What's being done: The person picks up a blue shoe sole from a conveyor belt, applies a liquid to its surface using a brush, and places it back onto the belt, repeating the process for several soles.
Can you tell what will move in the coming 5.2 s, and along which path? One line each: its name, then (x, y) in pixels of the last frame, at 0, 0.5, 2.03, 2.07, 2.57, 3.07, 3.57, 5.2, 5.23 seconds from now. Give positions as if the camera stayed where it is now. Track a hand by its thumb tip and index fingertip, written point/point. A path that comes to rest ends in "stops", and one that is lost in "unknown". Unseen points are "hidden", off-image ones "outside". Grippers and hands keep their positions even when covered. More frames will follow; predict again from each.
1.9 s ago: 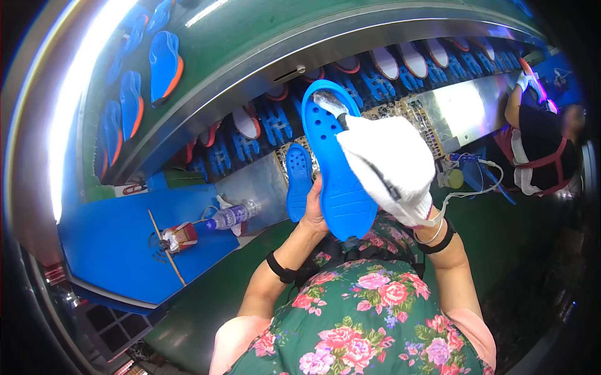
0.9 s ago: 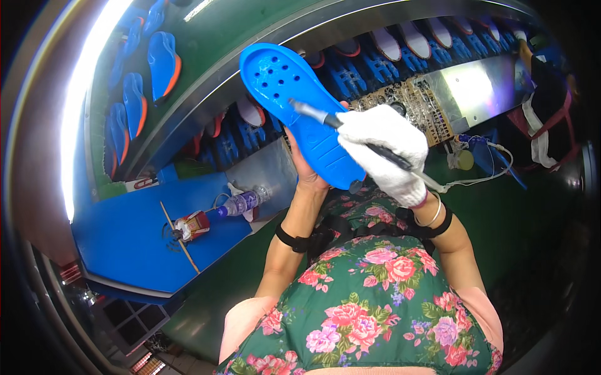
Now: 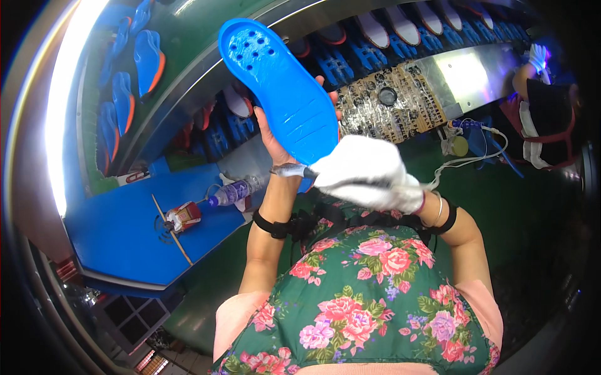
glue brush with tube: (314, 172) (321, 163) (321, 171) (328, 154) (318, 180) (335, 149) (337, 147) (341, 117) (338, 116)
blue shoe sole with orange edge: (282, 92) (299, 91) (297, 108) (301, 108) (290, 116) (176, 55) hidden (151, 48) (151, 48)
left hand: (246, 108)/(311, 75) (253, 105)/(320, 83) (257, 106)/(319, 94) (264, 108)/(323, 97) (261, 125)/(313, 107) (157, 78)/(191, 40) (179, 44)/(230, 16) (251, 133)/(316, 104) (252, 133)/(318, 107)
right hand: (328, 187)/(322, 182) (333, 183)/(327, 177) (334, 187)/(330, 178) (340, 170)/(337, 161) (339, 193)/(328, 184) (347, 155)/(344, 144) (347, 149)/(343, 143) (358, 132)/(357, 119) (355, 132)/(354, 118)

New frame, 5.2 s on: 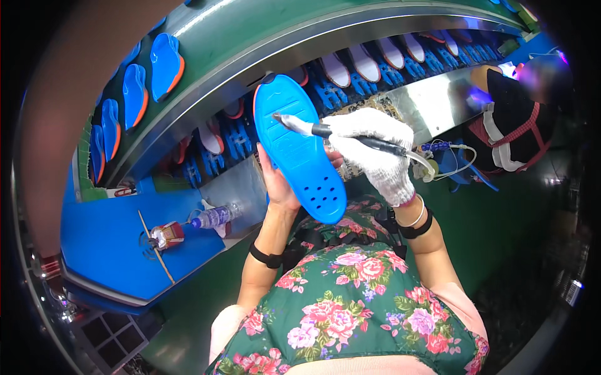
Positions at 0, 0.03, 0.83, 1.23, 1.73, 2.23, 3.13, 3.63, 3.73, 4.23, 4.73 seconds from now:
glue brush with tube: (323, 130) (320, 130) (319, 113) (348, 107) (357, 146) (371, 173) (367, 193) (366, 210) (372, 216) (393, 156) (392, 161)
blue shoe sole with orange edge: (298, 150) (298, 152) (315, 154) (332, 148) (331, 144) (327, 139) (312, 151) (331, 147) (337, 146) (342, 145) (356, 166)
left hand: (247, 152)/(304, 126) (248, 152)/(306, 129) (273, 149)/(317, 130) (284, 142)/(330, 119) (295, 145)/(326, 128) (286, 143)/(338, 122) (268, 154)/(329, 135) (283, 130)/(341, 122) (290, 126)/(346, 124) (305, 123)/(350, 125) (340, 165)/(359, 158)
right hand: (337, 143)/(336, 131) (335, 142)/(334, 130) (329, 150)/(319, 133) (359, 135)/(359, 121) (370, 172)/(366, 159) (385, 188)/(384, 179) (380, 213)/(377, 207) (379, 225)/(374, 220) (388, 227)/(383, 223) (402, 165)/(399, 156) (401, 166)/(400, 159)

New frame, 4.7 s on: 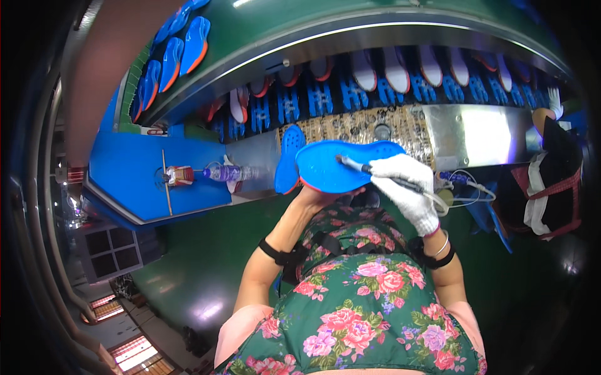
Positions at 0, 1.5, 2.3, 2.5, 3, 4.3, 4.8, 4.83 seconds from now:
glue brush with tube: (368, 169) (342, 139) (326, 155) (340, 136) (325, 179) (325, 203) (329, 180) (328, 185)
blue shoe sole with orange edge: (346, 164) (339, 138) (317, 106) (314, 110) (315, 116) (341, 121) (336, 109) (334, 107)
left hand: (328, 159)/(353, 158) (313, 144)/(352, 135) (284, 116)/(343, 98) (281, 112)/(337, 95) (278, 118)/(341, 104) (305, 113)/(356, 124) (292, 102)/(360, 104) (291, 101)/(358, 99)
right hand: (377, 178)/(376, 170) (352, 170)/(344, 155) (335, 178)/(327, 166) (344, 167)/(342, 153) (336, 202)/(326, 194) (338, 221)/(330, 212) (338, 208)/(327, 198) (337, 212)/(324, 203)

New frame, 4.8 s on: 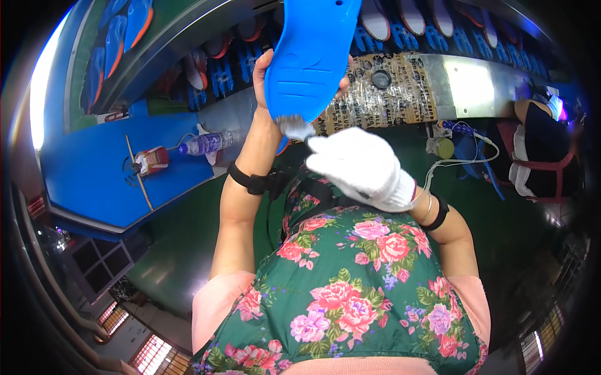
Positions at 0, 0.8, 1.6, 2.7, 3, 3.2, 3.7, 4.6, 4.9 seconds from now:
glue brush with tube: (313, 140) (335, 112) (385, 107) (377, 111) (389, 119) (390, 121) (382, 89) (310, 92) (312, 90)
blue shoe sole with orange edge: (313, 47) (312, 62) (215, 46) outside stops
blue shoe sole with orange edge: hidden hidden hidden hidden outside outside (292, 55) (312, 100) (312, 94)
left hand: (257, 49)/(337, 41) (271, 61)/(331, 57) (155, 91)/(241, 21) outside outside outside (292, 66)/(302, 51) (263, 92)/(314, 70) (265, 89)/(310, 71)
right hand: (326, 170)/(312, 162) (348, 129)/(346, 116) (392, 121)/(391, 111) (384, 118)/(385, 110) (394, 126)/(394, 117) (398, 129)/(397, 120) (397, 101)/(392, 84) (325, 116)/(321, 98) (326, 117)/(322, 100)

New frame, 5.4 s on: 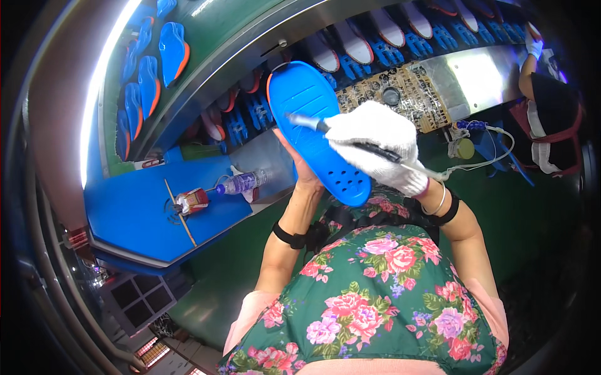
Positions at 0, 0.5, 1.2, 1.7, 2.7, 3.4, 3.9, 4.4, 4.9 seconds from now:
glue brush with tube: (325, 127) (318, 156) (322, 177) (327, 162) (402, 138) (453, 99) (399, 112) (402, 100) (373, 148)
blue shoe sole with orange edge: (315, 133) (299, 126) (287, 118) (311, 112) (360, 113) (389, 120) (373, 121) (361, 102) (346, 85)
left hand: (273, 131)/(311, 106) (254, 134)/(316, 112) (243, 121)/(303, 103) (264, 91)/(327, 88) (326, 116)/(359, 109) (357, 124)/(399, 110) (347, 126)/(384, 111) (341, 104)/(383, 91) (323, 94)/(383, 78)
right hand: (339, 156)/(332, 143) (332, 181)/(321, 173) (336, 192)/(326, 184) (343, 189)/(333, 182) (403, 155)/(407, 147) (454, 138)/(461, 119) (409, 137)/(410, 121) (408, 136)/(409, 120) (387, 165)/(386, 151)

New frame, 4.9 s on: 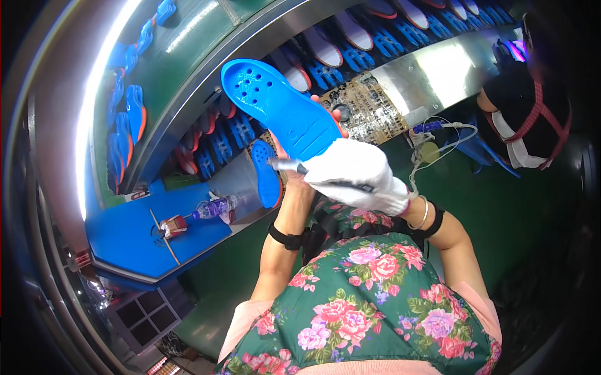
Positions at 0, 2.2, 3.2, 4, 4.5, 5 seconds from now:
glue brush with tube: (303, 169) (287, 166) (295, 153) (289, 191) (302, 157) (320, 144)
blue shoe sole with orange edge: (284, 112) (274, 108) (281, 126) (242, 115) (147, 93) (152, 103)
left hand: (264, 125)/(318, 98) (236, 118)/(295, 96) (251, 132)/(299, 119) (214, 131)/(265, 101) (131, 122)/(155, 82) (215, 11)/(209, 5)
right hand: (320, 180)/(313, 170) (303, 195)/(287, 187) (311, 158)/(304, 149) (300, 188)/(294, 178) (314, 158)/(310, 147) (330, 147)/(328, 137)

